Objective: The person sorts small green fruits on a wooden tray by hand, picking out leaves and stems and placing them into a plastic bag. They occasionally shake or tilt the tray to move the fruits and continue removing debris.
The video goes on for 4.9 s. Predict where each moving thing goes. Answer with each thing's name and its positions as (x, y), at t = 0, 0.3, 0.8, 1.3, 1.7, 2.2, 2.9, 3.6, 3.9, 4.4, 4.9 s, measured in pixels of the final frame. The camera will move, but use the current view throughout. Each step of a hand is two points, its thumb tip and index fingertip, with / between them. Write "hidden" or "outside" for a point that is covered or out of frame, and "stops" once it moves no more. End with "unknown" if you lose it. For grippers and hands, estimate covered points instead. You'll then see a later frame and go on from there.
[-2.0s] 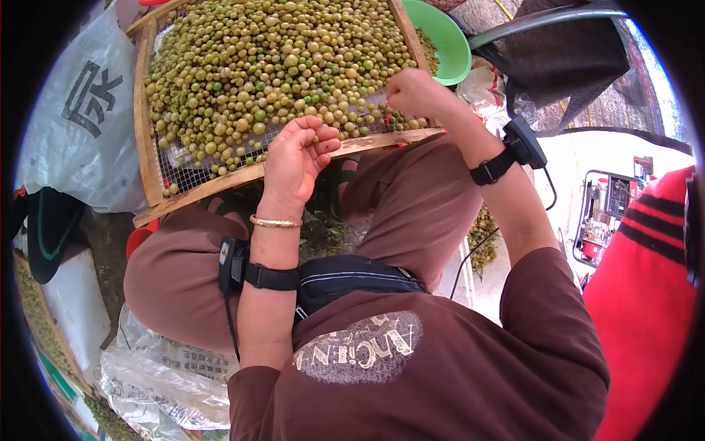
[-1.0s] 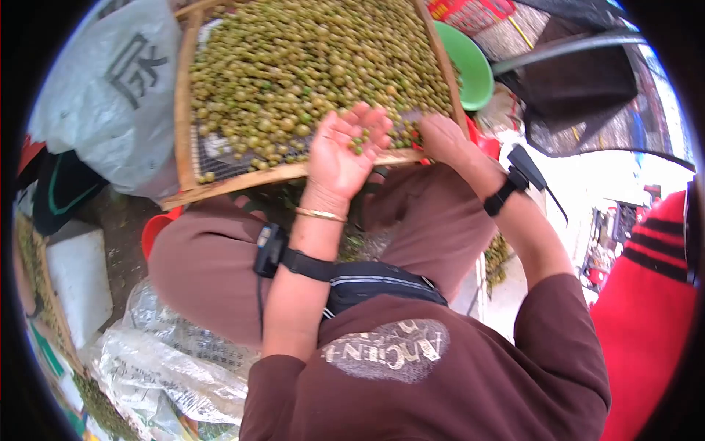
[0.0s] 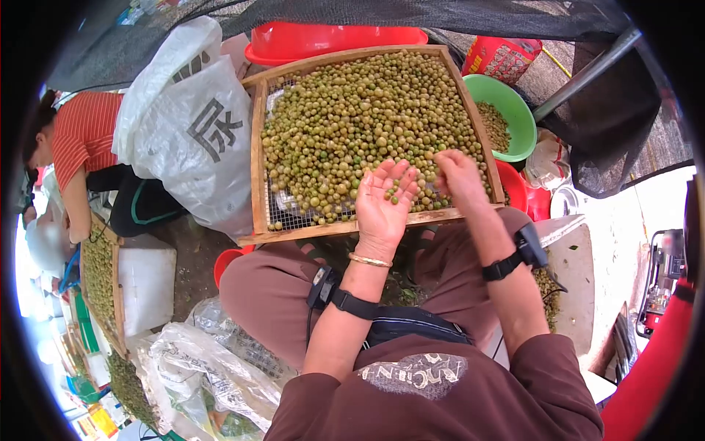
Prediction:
left hand: (366, 172)/(392, 161) (456, 199)/(435, 164) (422, 131)/(434, 109) (272, 142)/(264, 136) (303, 142)/(287, 141) (299, 138)/(283, 139) (293, 142)/(279, 142) (300, 153)/(295, 142) (308, 159)/(300, 145) (305, 169)/(296, 159) (279, 180)/(269, 169)
right hand: (437, 157)/(433, 162) (421, 168)/(405, 166) (490, 136)/(484, 140) (480, 133)/(484, 123) (397, 125)/(417, 110) (325, 177)/(329, 144) (347, 92)/(344, 89) (375, 136)/(379, 137) (368, 135)/(365, 133) (366, 159)/(364, 158) (389, 261)/(389, 257)

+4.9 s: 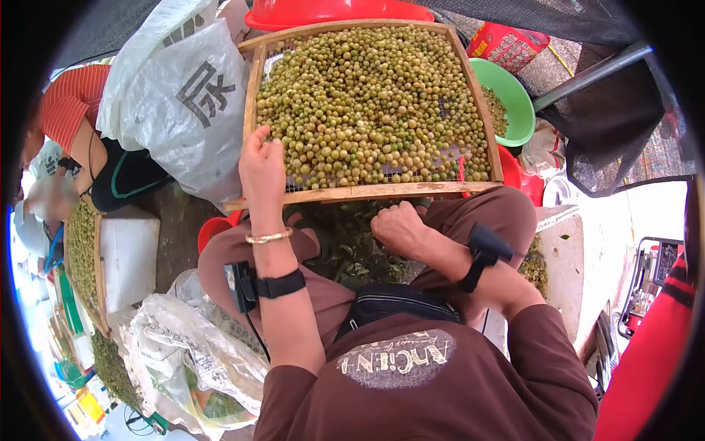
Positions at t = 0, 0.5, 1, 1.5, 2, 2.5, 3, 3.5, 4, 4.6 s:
left hand: (274, 140)/(265, 129) (254, 123)/(215, 94) (321, 141)/(306, 113) (355, 177)/(352, 154) (384, 215)/(384, 198) (348, 220)/(355, 214) (385, 245)/(391, 233) (317, 199)/(321, 178) (306, 83)/(312, 76) (303, 100)/(304, 95)
right hand: (384, 233)/(384, 229) (354, 119)/(356, 120) (373, 110)/(377, 115) (401, 126)/(396, 131) (386, 201)/(380, 192) (373, 238)/(372, 220) (454, 234)/(451, 224) (494, 80)/(495, 74) (378, 86)/(396, 77) (437, 120)/(432, 118)

